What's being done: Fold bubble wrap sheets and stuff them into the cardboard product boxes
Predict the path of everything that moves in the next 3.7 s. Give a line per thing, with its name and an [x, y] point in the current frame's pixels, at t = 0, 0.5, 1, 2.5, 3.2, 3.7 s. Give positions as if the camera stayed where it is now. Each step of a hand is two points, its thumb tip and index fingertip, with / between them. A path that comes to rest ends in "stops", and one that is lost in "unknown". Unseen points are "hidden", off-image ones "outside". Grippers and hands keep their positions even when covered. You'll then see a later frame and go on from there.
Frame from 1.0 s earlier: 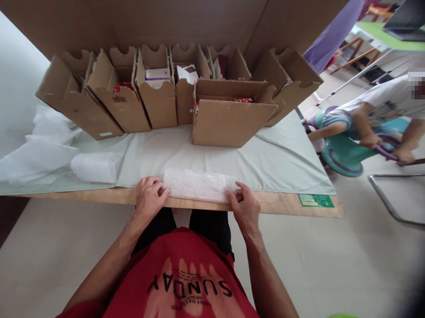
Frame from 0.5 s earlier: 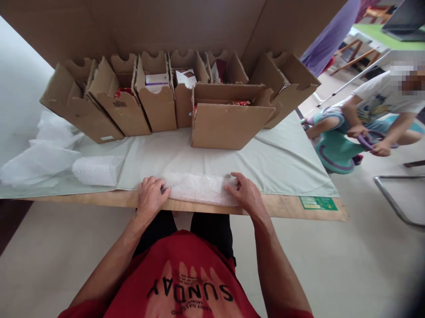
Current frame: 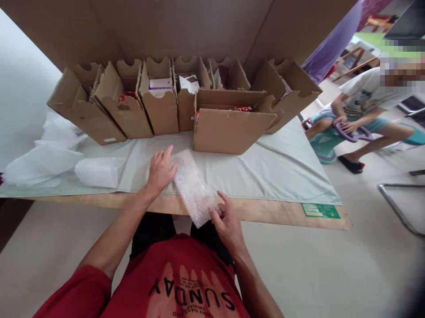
bubble wrap sheet: [194, 187] [192, 190] [188, 178] [182, 183] [182, 179] [182, 199]
left hand: [173, 164]/[172, 149] [186, 211]/[194, 201] [179, 196]/[182, 199] [174, 195]/[175, 200] [170, 189]/[168, 183] [177, 195]/[169, 178]
right hand: [212, 207]/[216, 191] [208, 206]/[208, 195] [198, 194]/[204, 174] [194, 192]/[191, 192] [189, 188]/[183, 185] [188, 196]/[190, 185]

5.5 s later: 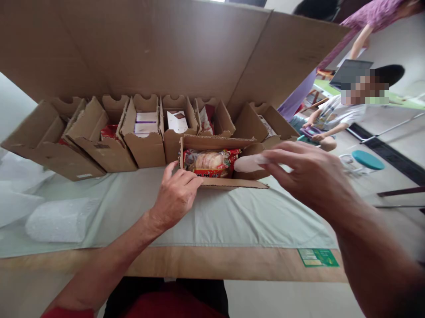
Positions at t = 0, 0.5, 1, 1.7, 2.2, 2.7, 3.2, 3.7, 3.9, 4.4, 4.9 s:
bubble wrap sheet: [251, 163] hidden hidden hidden hidden hidden [244, 198] stops
cardboard box with cracker packet: [219, 164] [215, 162] [219, 163] [211, 201] [220, 230] [180, 216] [185, 207] [224, 210] [223, 211] [247, 202] [249, 184]
left hand: [193, 182]/[202, 182] [188, 175]/[197, 165] [196, 171]/[188, 152] [163, 221]/[156, 189] [172, 245]/[157, 206] [155, 251]/[142, 223] [159, 244]/[148, 221] [183, 253]/[173, 224] [193, 238]/[180, 209] [213, 228]/[204, 203] [218, 209]/[208, 185]
right hand: [260, 155]/[261, 161] [239, 158]/[237, 156] [239, 176]/[241, 164] [255, 212]/[247, 194] [262, 220]/[253, 201] [243, 179]/[231, 166] [235, 145]/[227, 141] [249, 221]/[242, 205] [240, 228]/[236, 207] [247, 224]/[243, 203] [252, 201]/[244, 187]

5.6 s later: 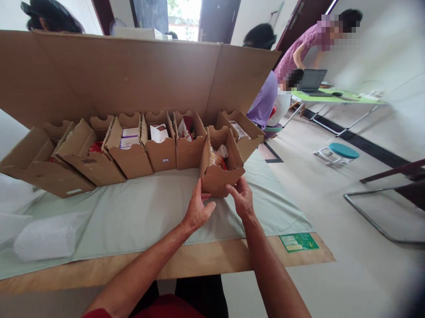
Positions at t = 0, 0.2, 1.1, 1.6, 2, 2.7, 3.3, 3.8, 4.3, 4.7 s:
cardboard box with cracker packet: [221, 162] [221, 157] [217, 137] [207, 135] stops
cardboard box with red and white packet: [189, 139] [189, 139] [189, 139] [189, 139] [189, 139] [187, 164] [195, 205] [202, 196] [233, 177] [240, 162]
bubble wrap sheet: [48, 238] [48, 238] [48, 238] [48, 238] [48, 238] [61, 232] [48, 237] stops
left hand: [213, 201]/[200, 178] [209, 206]/[198, 183] [205, 211]/[201, 190] [199, 220]/[197, 199] [44, 262]/[42, 248] [34, 241]/[20, 236] [161, 258]/[155, 231] [190, 273]/[173, 236] [210, 210]/[198, 182] [209, 203]/[202, 177]
right hand: [226, 183]/[230, 171] [229, 176]/[230, 168] [210, 162]/[208, 157] [194, 190]/[194, 185] [188, 178]/[187, 174] [201, 179]/[200, 179] [249, 232]/[244, 226] [217, 160]/[211, 169] [269, 183]/[261, 178] [268, 181]/[266, 177]

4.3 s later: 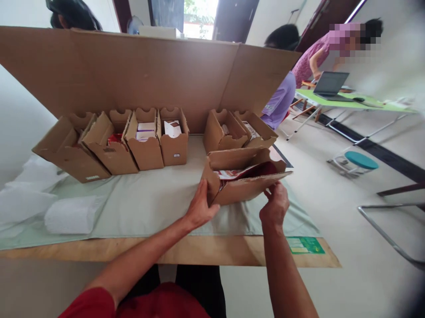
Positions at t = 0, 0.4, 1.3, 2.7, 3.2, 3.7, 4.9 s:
cardboard box with red and white packet: [242, 177] [249, 164] stops
bubble wrap sheet: [73, 216] [73, 216] [55, 215] [167, 201] [156, 205] [156, 205] [142, 210]
left hand: [218, 206]/[207, 179] [217, 200]/[212, 175] [55, 230]/[37, 221] [123, 210]/[126, 201] [200, 279]/[203, 259] [197, 283]/[206, 274] [102, 190]/[102, 197]
right hand: [280, 185]/[271, 179] [278, 183]/[276, 179] [178, 214]/[181, 208] [223, 211]/[216, 209] [228, 197]/[216, 182] [224, 197]/[212, 187] [192, 192]/[194, 196]

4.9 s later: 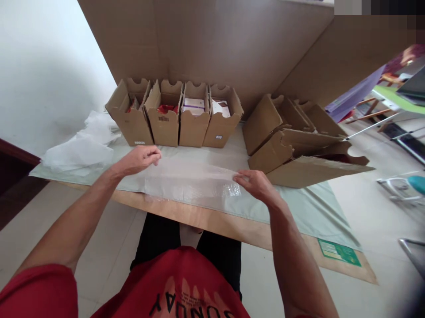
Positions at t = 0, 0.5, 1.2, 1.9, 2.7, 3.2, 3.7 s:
bubble wrap sheet: [193, 181] [206, 183] [205, 180] [201, 181] [195, 180] [188, 178] [196, 182]
left hand: [159, 156]/[157, 162] [187, 175]/[193, 168] [195, 187]/[198, 175] [179, 181]/[179, 167] [179, 176]/[179, 164] [141, 174]/[139, 163] [144, 202]/[146, 192]
right hand: [235, 176]/[235, 180] [234, 171]/[237, 161] [217, 186]/[217, 178] [221, 180]/[223, 169] [212, 180]/[212, 171] [217, 186]/[217, 177] [230, 206]/[225, 200]

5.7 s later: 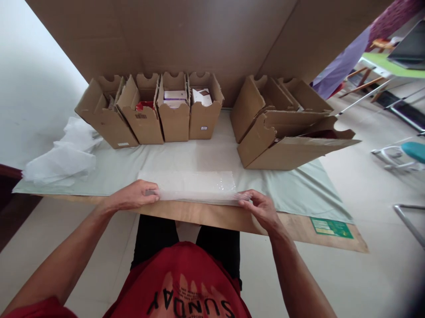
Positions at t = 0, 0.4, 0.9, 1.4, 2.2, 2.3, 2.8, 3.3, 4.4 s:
bubble wrap sheet: [193, 186] [189, 187] [189, 187] [189, 186] [197, 194] [196, 197] [190, 191] [188, 178] [186, 176]
left hand: [158, 196]/[154, 201] [145, 186]/[149, 180] [146, 186]/[143, 174] [145, 187]/[140, 176] [178, 153]/[177, 138] [180, 167]/[186, 157] [183, 214]/[193, 209] [185, 193]/[185, 191] [178, 191]/[179, 182]
right hand: [237, 200]/[237, 199] [234, 193]/[234, 197] [231, 186]/[233, 182] [230, 186]/[236, 178] [215, 226]/[213, 236] [207, 230]/[204, 238] [211, 232]/[200, 234] [197, 194]/[201, 182] [200, 202]/[192, 193]

